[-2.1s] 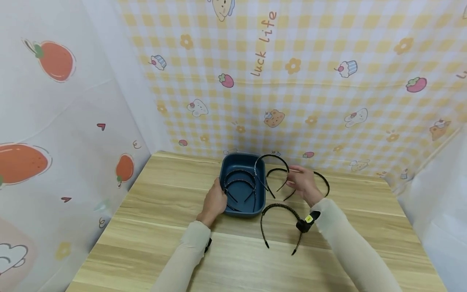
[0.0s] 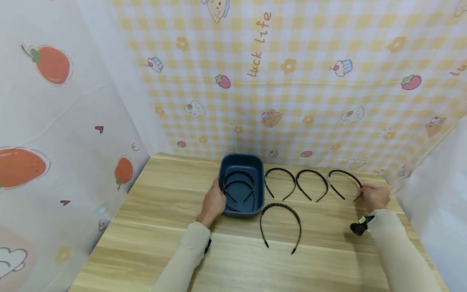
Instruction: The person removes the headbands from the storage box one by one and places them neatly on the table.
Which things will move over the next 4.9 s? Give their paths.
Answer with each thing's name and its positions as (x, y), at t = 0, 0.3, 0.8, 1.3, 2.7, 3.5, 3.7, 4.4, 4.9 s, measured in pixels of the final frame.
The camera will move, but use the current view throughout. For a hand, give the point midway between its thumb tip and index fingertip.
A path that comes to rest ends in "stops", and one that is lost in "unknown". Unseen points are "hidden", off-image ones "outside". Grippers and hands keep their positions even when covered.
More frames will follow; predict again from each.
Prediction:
right hand: (357, 187) (363, 191) (368, 192) (365, 192) (247, 184) (246, 180) stops

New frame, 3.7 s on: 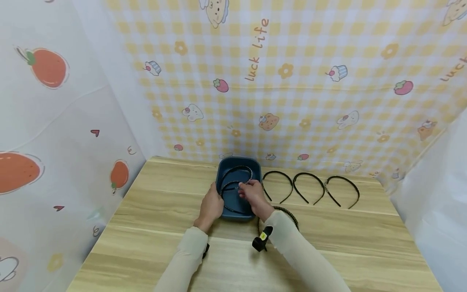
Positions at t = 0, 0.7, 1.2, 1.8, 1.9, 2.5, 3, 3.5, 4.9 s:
black toothed headband: (236, 178) (235, 178) (234, 178) (238, 184) (239, 185) (257, 195) (278, 201) (294, 209) (316, 224)
right hand: (242, 182) (240, 180) (242, 181) (250, 184) (253, 184) (273, 191) (293, 198) (309, 208) (334, 227)

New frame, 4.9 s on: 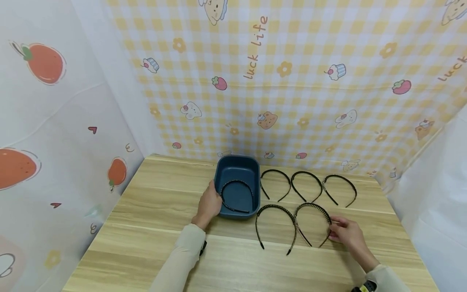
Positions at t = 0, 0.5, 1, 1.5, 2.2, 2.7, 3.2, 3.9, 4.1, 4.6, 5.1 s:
black wavy headband: (237, 196) (237, 196) (237, 196) (237, 196) (237, 196) (237, 196) (233, 197) (233, 199) (233, 197) (234, 191) (241, 184)
right hand: (331, 225) (332, 226) (332, 222) (304, 200) (249, 175) (238, 176) (231, 184) (234, 190) (235, 189) (243, 182) (254, 180)

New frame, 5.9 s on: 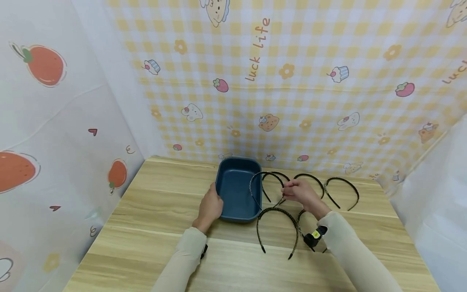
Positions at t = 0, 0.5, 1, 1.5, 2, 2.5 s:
black wavy headband: (267, 189) (289, 197) (307, 204) (324, 213) (341, 223) (353, 230)
right hand: (281, 189) (303, 197) (323, 204) (340, 215) (356, 225) (367, 232)

